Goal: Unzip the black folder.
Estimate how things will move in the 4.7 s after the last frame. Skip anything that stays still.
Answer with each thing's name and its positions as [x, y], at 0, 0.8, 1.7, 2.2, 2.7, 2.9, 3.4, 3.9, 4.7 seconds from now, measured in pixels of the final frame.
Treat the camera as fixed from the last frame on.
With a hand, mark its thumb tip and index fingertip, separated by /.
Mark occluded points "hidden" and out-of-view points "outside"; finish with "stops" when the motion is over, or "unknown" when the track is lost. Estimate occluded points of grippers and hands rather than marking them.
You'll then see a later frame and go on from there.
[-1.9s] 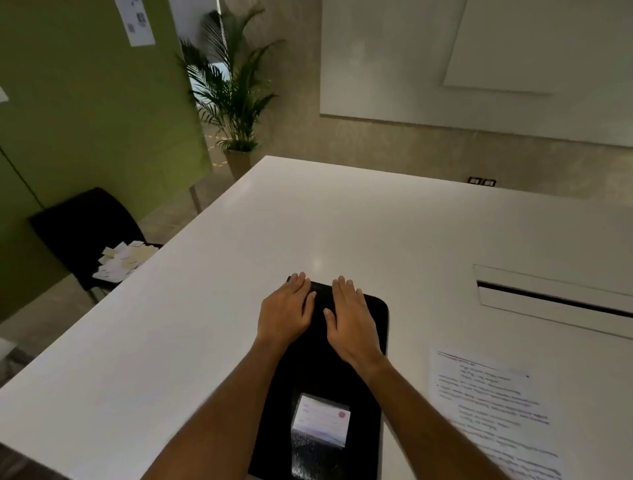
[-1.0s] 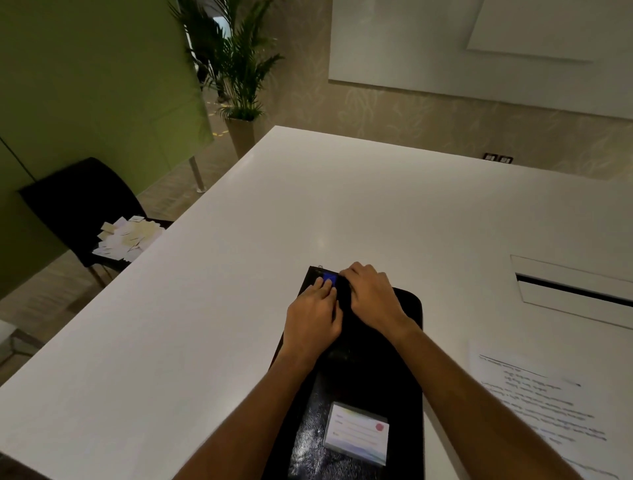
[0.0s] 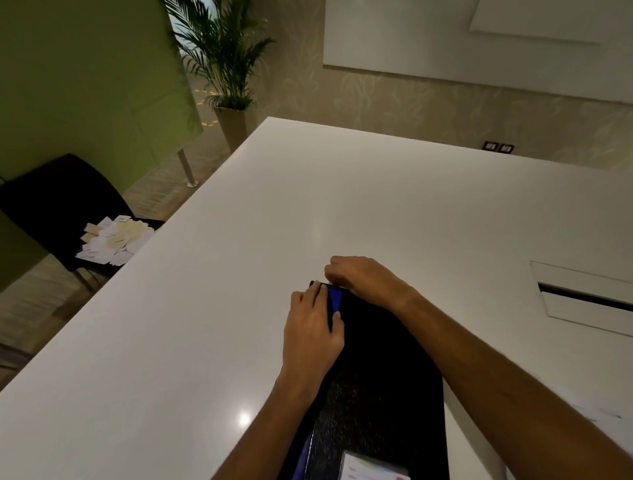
black zippered portfolio folder: [371, 411] [361, 407] [365, 404] [360, 403] [353, 404] [353, 406] [354, 409] [355, 417] [354, 430]
left hand: [333, 313]/[326, 293] [325, 285]/[322, 283] [403, 316]/[383, 300] [397, 311]/[378, 299] [444, 392]/[443, 350] [444, 392]/[443, 349] [442, 389]/[443, 347] [439, 410]/[448, 374] [420, 459]/[424, 409]
right hand: [336, 285]/[343, 287] [346, 284]/[351, 289] [415, 302]/[412, 307] [443, 331]/[440, 335] [450, 347]/[443, 351] [452, 357]/[444, 359] [453, 400]/[448, 404] [460, 438]/[452, 437] outside

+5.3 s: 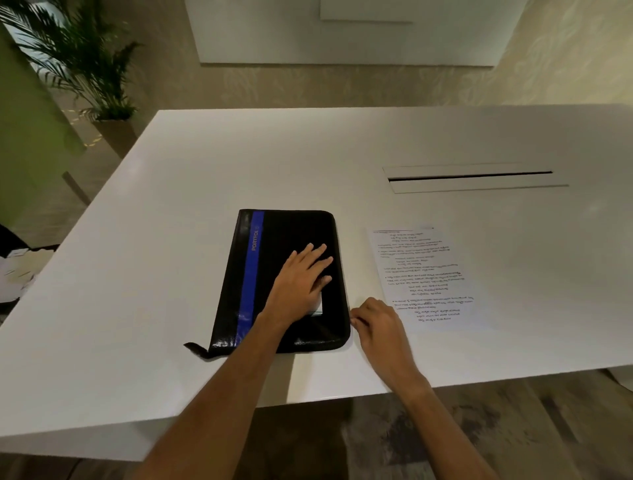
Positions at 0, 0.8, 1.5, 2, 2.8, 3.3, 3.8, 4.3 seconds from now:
left hand: [328, 277]/[330, 257] [333, 310]/[339, 284] [334, 308]/[339, 283] [331, 311]/[341, 284] [300, 325]/[315, 300] [299, 323]/[316, 300] [298, 361]/[317, 314] [293, 355]/[304, 325]
right hand: [355, 317]/[350, 314] [348, 353]/[347, 353] [297, 367]/[296, 369] [307, 369]/[303, 371] [323, 360]/[324, 359] [321, 360]/[321, 360] [319, 357]/[322, 365] [293, 363]/[291, 366]

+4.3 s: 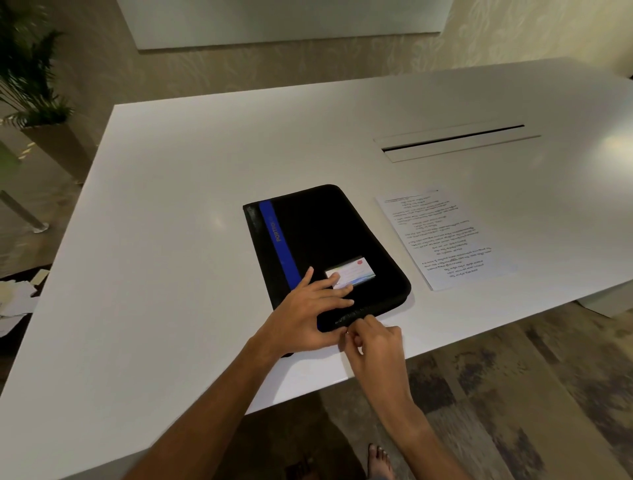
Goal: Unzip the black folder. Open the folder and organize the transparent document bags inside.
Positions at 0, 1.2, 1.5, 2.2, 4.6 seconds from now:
left hand: [346, 330]/[349, 299] [293, 270]/[312, 270] [296, 270]/[316, 271] [318, 277]/[328, 274] unknown
right hand: [347, 337]/[348, 340] [301, 358]/[304, 357] [298, 360]/[300, 360] [306, 358]/[308, 358] unknown

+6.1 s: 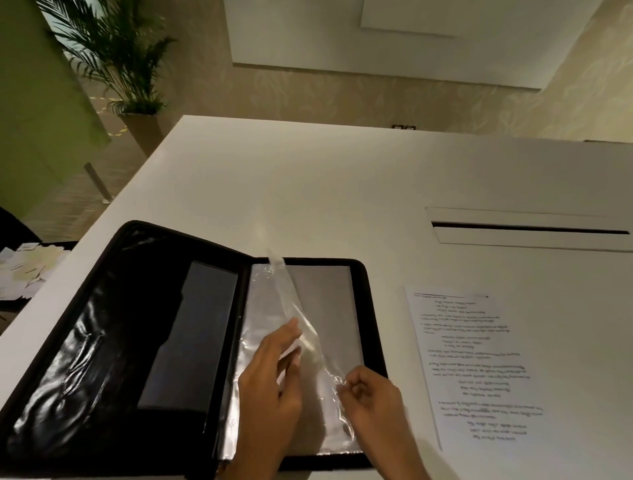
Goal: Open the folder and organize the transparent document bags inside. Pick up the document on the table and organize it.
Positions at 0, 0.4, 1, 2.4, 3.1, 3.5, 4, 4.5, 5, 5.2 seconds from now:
stack of printed white pages: [477, 364] [477, 364] [477, 364] [477, 362] [479, 365] [483, 356] [535, 313] [528, 313] [533, 317] [538, 318]
left hand: [296, 358]/[301, 327] [351, 337]/[326, 295] [402, 353]/[410, 344] [447, 340]/[432, 324] [443, 341]/[431, 326] [466, 342]/[419, 316] [498, 313]/[487, 287] [504, 330]/[502, 308] [496, 318]/[496, 310] [490, 314]/[492, 313]
right hand: [341, 394]/[346, 406] [368, 395]/[360, 403] [497, 368]/[501, 368] [503, 378]/[528, 362] [501, 383]/[519, 358] [518, 384]/[521, 359] [575, 357]/[580, 323] [547, 342]/[557, 328] [556, 342]/[563, 332] [567, 346]/[581, 339]

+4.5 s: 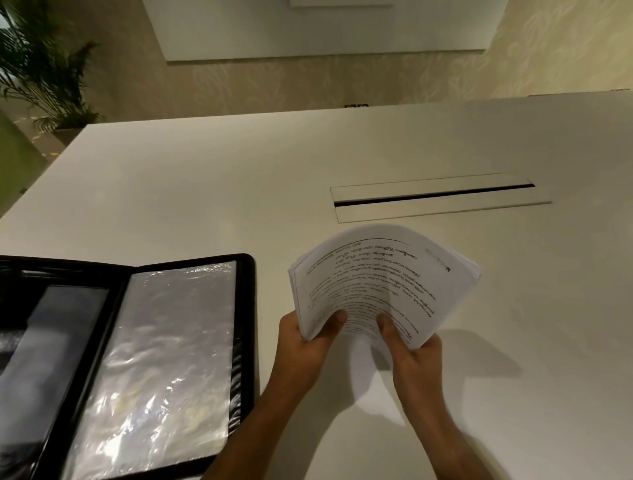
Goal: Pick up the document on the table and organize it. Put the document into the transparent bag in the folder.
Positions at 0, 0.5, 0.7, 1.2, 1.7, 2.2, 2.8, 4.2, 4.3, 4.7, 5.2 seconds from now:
stack of printed white pages: [371, 287] [368, 291] [364, 291] [247, 267] [155, 279] [210, 232] [224, 191] [197, 161] [196, 164] [187, 172] [177, 188]
transparent plastic document sleeve: [165, 358] [165, 358] [165, 358] [165, 358] [165, 358] [177, 358] [179, 352] [168, 334] [168, 336] [170, 337] [174, 340]
left hand: [340, 309]/[333, 287] [322, 298]/[326, 289] [317, 295]/[324, 294] [206, 276]/[205, 269] [84, 255]/[124, 265] [166, 273]/[169, 265] [173, 276]/[173, 276] [198, 262]/[194, 261] [199, 263]/[196, 263] [198, 265]/[194, 263] [160, 273]/[154, 274]
right hand: [384, 315]/[388, 299] [387, 313]/[390, 302] [379, 318]/[396, 308] [273, 300]/[282, 284] [178, 298]/[205, 281] [224, 261]/[236, 245] [234, 220]/[246, 204] [208, 186]/[223, 175] [208, 189]/[222, 178] [202, 193]/[213, 181] [196, 202]/[203, 191]

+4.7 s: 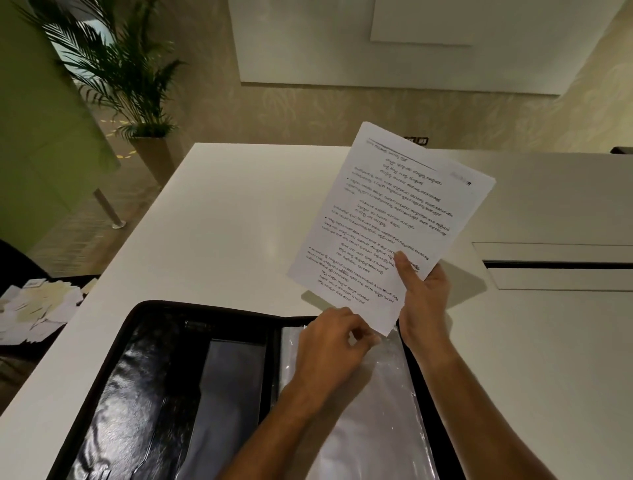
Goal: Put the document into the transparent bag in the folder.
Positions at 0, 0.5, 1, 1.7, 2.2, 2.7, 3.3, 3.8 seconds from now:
stack of printed white pages: [386, 228] [366, 243] [366, 249] [346, 257] [339, 272] [345, 282] [344, 289] [346, 287]
left hand: [380, 335]/[370, 330] [323, 333]/[312, 332] [295, 329]/[292, 331] [304, 331]/[296, 330] [308, 330]/[300, 327] [305, 325]/[300, 323] [306, 335]/[302, 335] [395, 358]/[376, 353]
right hand: [398, 253]/[406, 239] [385, 261]/[387, 248] [386, 266]/[386, 252] [374, 264]/[372, 255] [365, 272]/[361, 259] [370, 282]/[368, 266] [366, 291]/[363, 273] [368, 290]/[364, 273]

